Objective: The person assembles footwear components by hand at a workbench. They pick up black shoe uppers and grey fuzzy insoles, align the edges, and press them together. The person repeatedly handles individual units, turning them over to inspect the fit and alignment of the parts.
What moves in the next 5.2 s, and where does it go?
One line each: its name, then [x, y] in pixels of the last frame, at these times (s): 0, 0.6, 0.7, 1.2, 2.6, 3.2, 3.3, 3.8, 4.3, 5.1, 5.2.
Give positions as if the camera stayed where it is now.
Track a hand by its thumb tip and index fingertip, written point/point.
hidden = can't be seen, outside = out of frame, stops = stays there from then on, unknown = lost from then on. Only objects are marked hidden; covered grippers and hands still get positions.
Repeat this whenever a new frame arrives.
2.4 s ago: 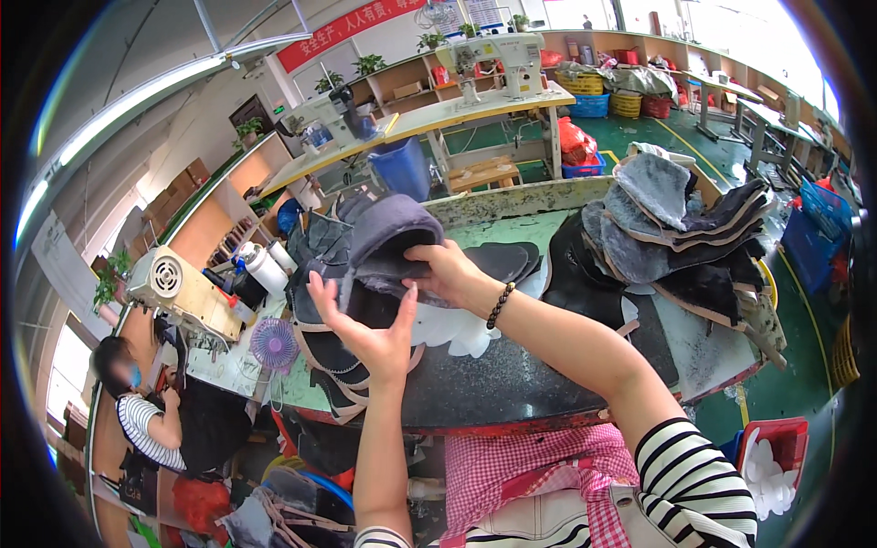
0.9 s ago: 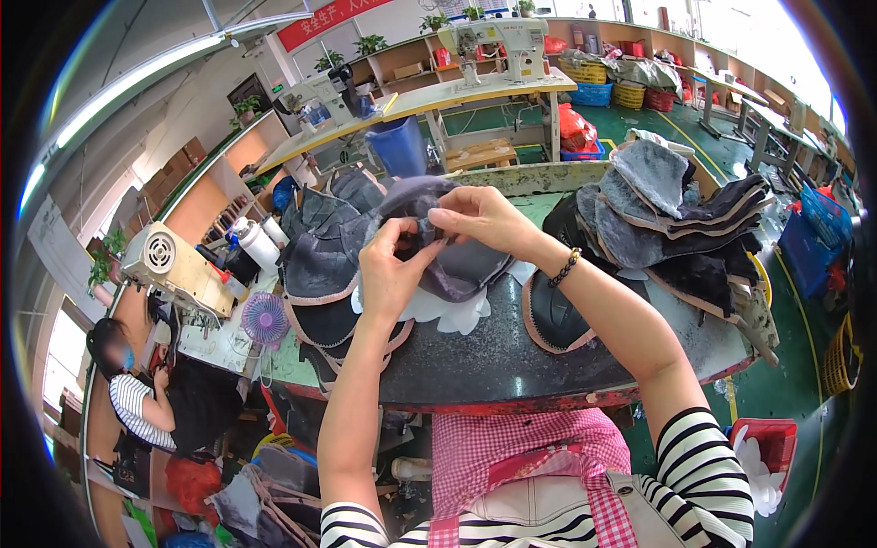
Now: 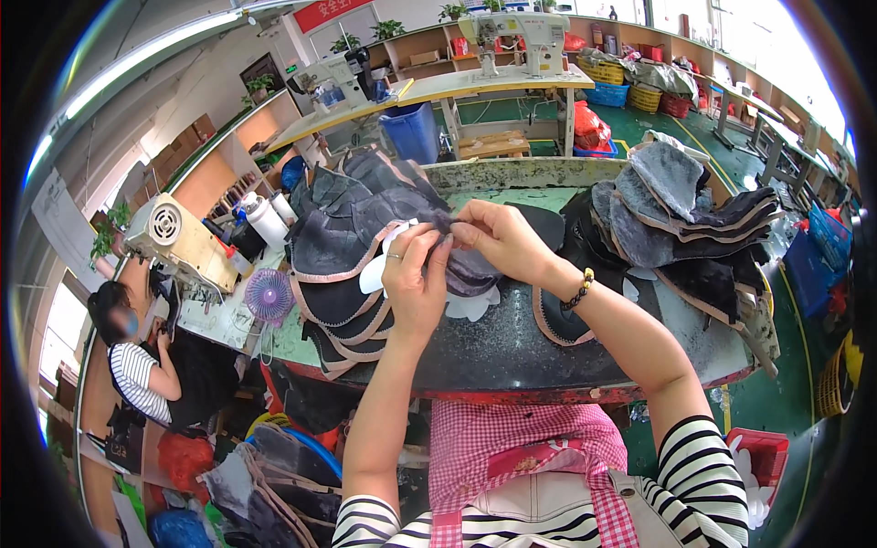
grey fur-backed lining with tape strip: [445, 249] [446, 264] [446, 265] [457, 263] [429, 300] [441, 293] stops
dark fur-backed lining with tape strip: [466, 267] [466, 253] [469, 255] [493, 317] [513, 253] [533, 325] [522, 328] [529, 364] [512, 360] [521, 400] [522, 396]
left hand: [447, 241]/[435, 233] [406, 264]/[420, 259] [427, 272]/[435, 265] [472, 338]/[476, 315] [428, 400]/[423, 362] [518, 312]/[522, 290] [501, 293]/[508, 297] [507, 335]/[507, 334] [470, 354]/[480, 360] [514, 375]/[510, 369] [505, 378]/[502, 372]
right hand: [455, 230]/[457, 232] [493, 255]/[488, 262] [487, 242]/[485, 254] [494, 295]/[514, 299] [556, 245]/[552, 248] [579, 246]/[561, 232] [569, 256]/[561, 230] [550, 288]/[546, 276] [643, 353]/[616, 339] [540, 361]/[543, 349] [558, 295]/[564, 289]

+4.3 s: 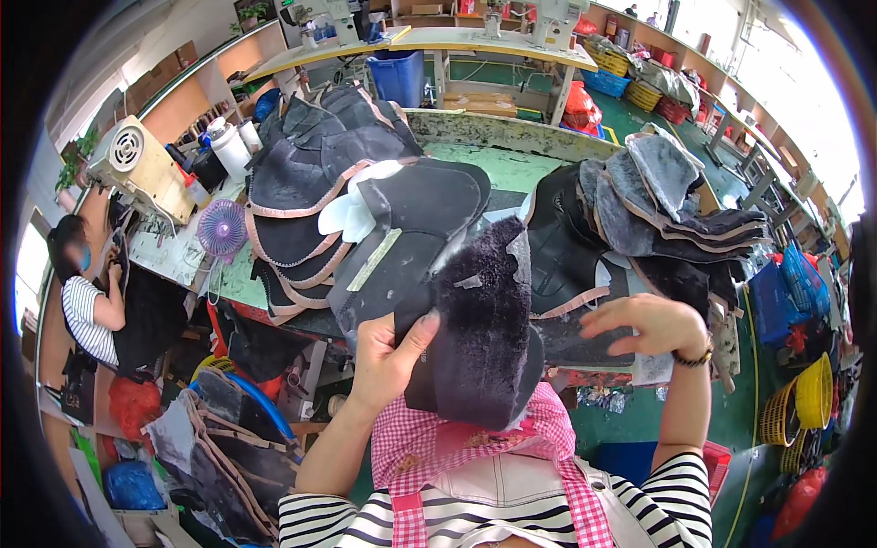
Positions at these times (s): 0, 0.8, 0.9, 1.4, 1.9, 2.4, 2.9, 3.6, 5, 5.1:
dark fur-backed lining with tape strip: [477, 326] [483, 372] [484, 367] [480, 353] [470, 375] [468, 381] [471, 388] [470, 390] [463, 388] [462, 391]
left hand: [431, 314]/[441, 321] [478, 344]/[473, 336] [467, 346]/[464, 338] [459, 349]/[457, 329] [455, 318]/[450, 320] [443, 348]/[438, 345] [453, 337]/[445, 339] [451, 345]/[449, 327] [450, 353]/[435, 330] [444, 363]/[430, 338]
right hand: [612, 340]/[587, 321] [508, 332]/[515, 321] [536, 264]/[545, 258] [524, 329]/[517, 315] [481, 328]/[491, 302] [563, 240]/[563, 234] [477, 321]/[487, 319] [472, 323]/[478, 314] [476, 334]/[482, 336] [507, 292]/[513, 296]

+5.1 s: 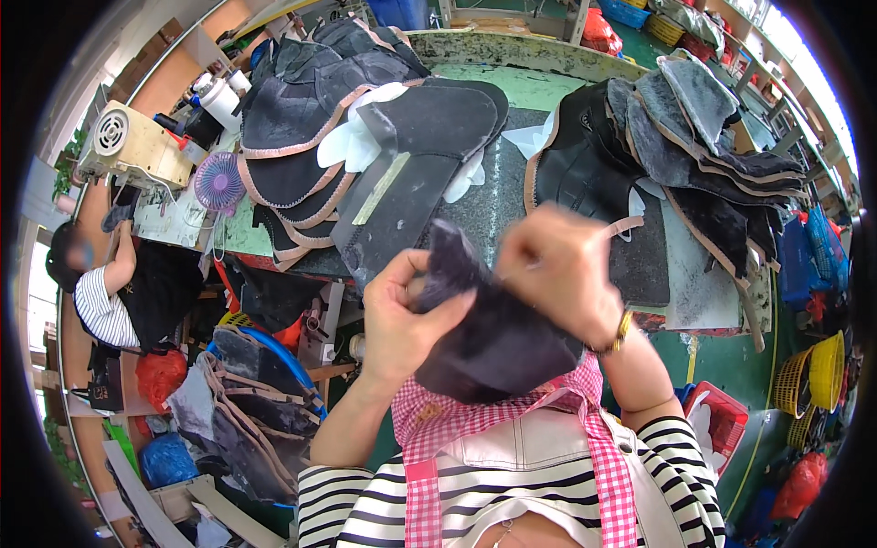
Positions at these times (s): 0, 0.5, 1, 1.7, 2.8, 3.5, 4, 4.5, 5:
dark fur-backed lining with tape strip: [486, 336] [480, 325] [459, 292] [433, 326] [529, 326] [511, 339] [515, 330] [513, 326] [633, 56]
left hand: [465, 304]/[448, 274] [454, 273]/[448, 242] [434, 287]/[433, 264] [402, 316]/[369, 273] [531, 294]/[526, 291] [524, 305]/[521, 301] [517, 299]/[509, 303] [512, 299]/[503, 293] [503, 38]/[572, 33]
right hand: [537, 219]/[544, 224] [610, 249]/[610, 241] [507, 292]/[517, 304] [644, 233]/[649, 233] [580, 271]/[592, 265] [567, 302]/[577, 289] [602, 299]/[608, 288] [624, 213]/[631, 213] [710, 268]/[699, 201]

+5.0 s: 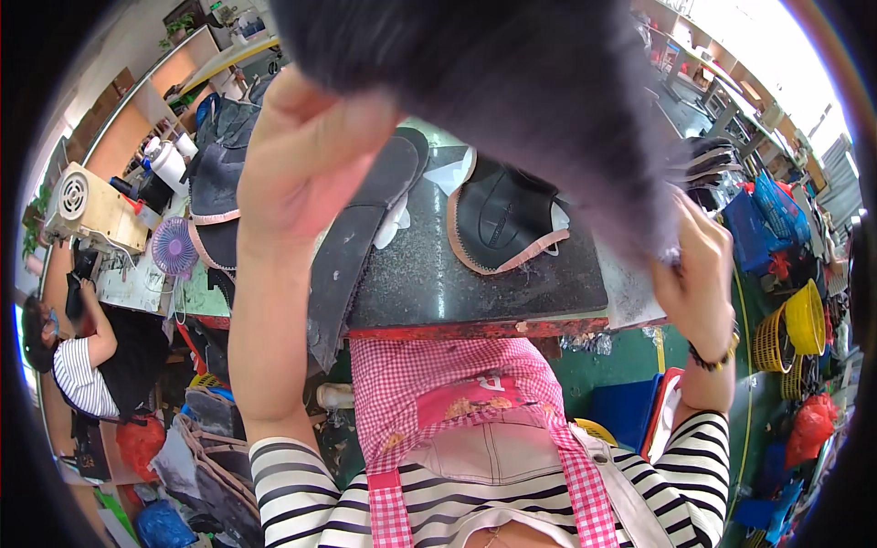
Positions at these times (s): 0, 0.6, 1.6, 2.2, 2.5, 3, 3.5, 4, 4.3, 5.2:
dark fur-backed lining with tape strip: [507, 89] [489, 305] [402, 308] [427, 264] [432, 267] [434, 274] [437, 287] [418, 322] [429, 343] [429, 348]
black leather boot upper with buckle: [504, 216] [511, 200] [516, 344] [478, 311] [489, 315] [492, 317] [473, 331] [456, 372] [450, 391] [457, 405]
left hand: [356, 123]/[420, 97] [474, 363]/[479, 318] [427, 375]/[450, 362] [404, 308]/[392, 335] [408, 312]/[389, 339] [412, 312]/[382, 313] [417, 349]/[417, 315] [408, 360]/[421, 343] [397, 329]/[427, 349] [399, 354]/[428, 380]
right hand: [626, 264]/[598, 205] [502, 156]/[535, 157] [577, 329]/[569, 304] [493, 278]/[518, 271] [490, 286]/[515, 273] [490, 288]/[505, 279] [511, 301]/[514, 286] [475, 360]/[457, 304] [486, 389]/[454, 364] [490, 387]/[456, 354]

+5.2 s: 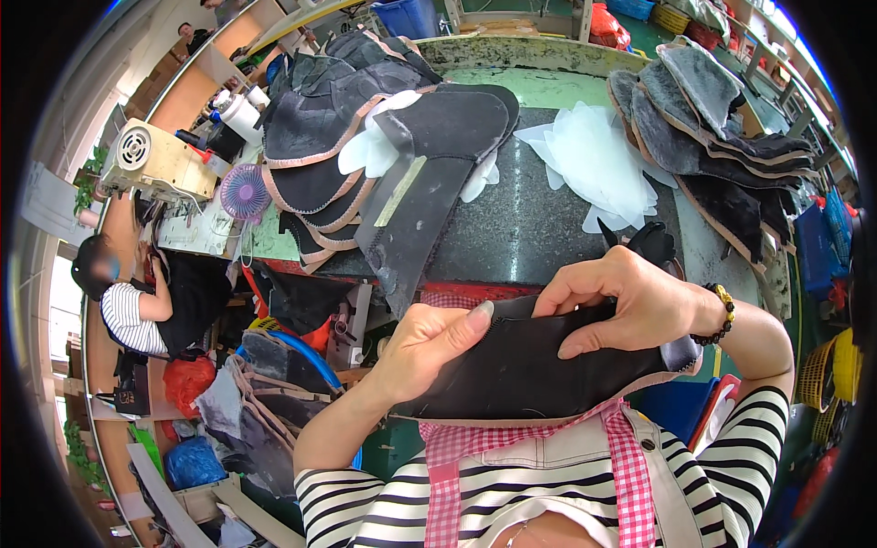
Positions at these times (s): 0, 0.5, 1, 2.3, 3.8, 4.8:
dark fur-backed lining with tape strip: [514, 307] [541, 328] [541, 362] [558, 332] [532, 303] hidden
black leather boot upper with buckle: [528, 373] [546, 385] [548, 398] [547, 379] [544, 374] [520, 362]
left hand: [482, 309]/[506, 341] [505, 382]/[513, 356] [492, 401]/[497, 386] [490, 387]/[501, 366] [512, 357]/[513, 330] [550, 309]/[535, 319]
right hand: [570, 357]/[540, 316] [577, 378]/[544, 313] [577, 399]/[585, 359] [598, 350]/[591, 285] [561, 334]/[522, 269] [570, 332]/[526, 268]

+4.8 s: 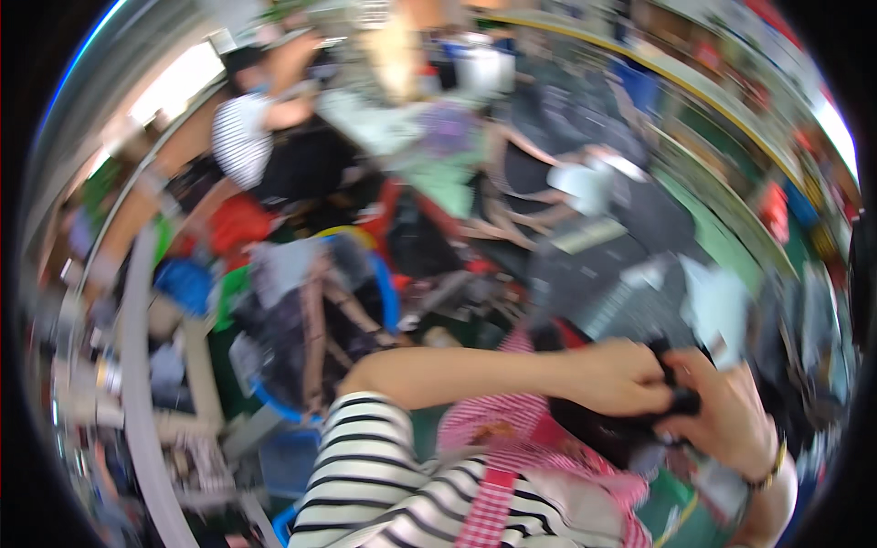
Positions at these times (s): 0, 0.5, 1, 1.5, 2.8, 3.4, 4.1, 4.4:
dark fur-backed lining with tape strip: hidden hidden [637, 390] [648, 388] hidden [664, 337] [655, 358] [648, 346]
black leather boot upper with buckle: [617, 425] [600, 425] [612, 439] [629, 447] [588, 422] [620, 436] [606, 443] [604, 461]
left hand: [666, 400]/[641, 402] [648, 373]/[631, 379] [596, 422]/[605, 410] [594, 447]/[618, 429] [613, 380]/[603, 347] [609, 390]/[643, 346] [610, 416]/[648, 361] [615, 428]/[624, 388]
right hand: [664, 424]/[675, 362] [650, 406]/[650, 377] [645, 425]/[646, 404] [654, 435]/[648, 411] [660, 367]/[686, 309] [681, 376]/[698, 353] [670, 361]/[681, 309] [653, 407]/[650, 365]

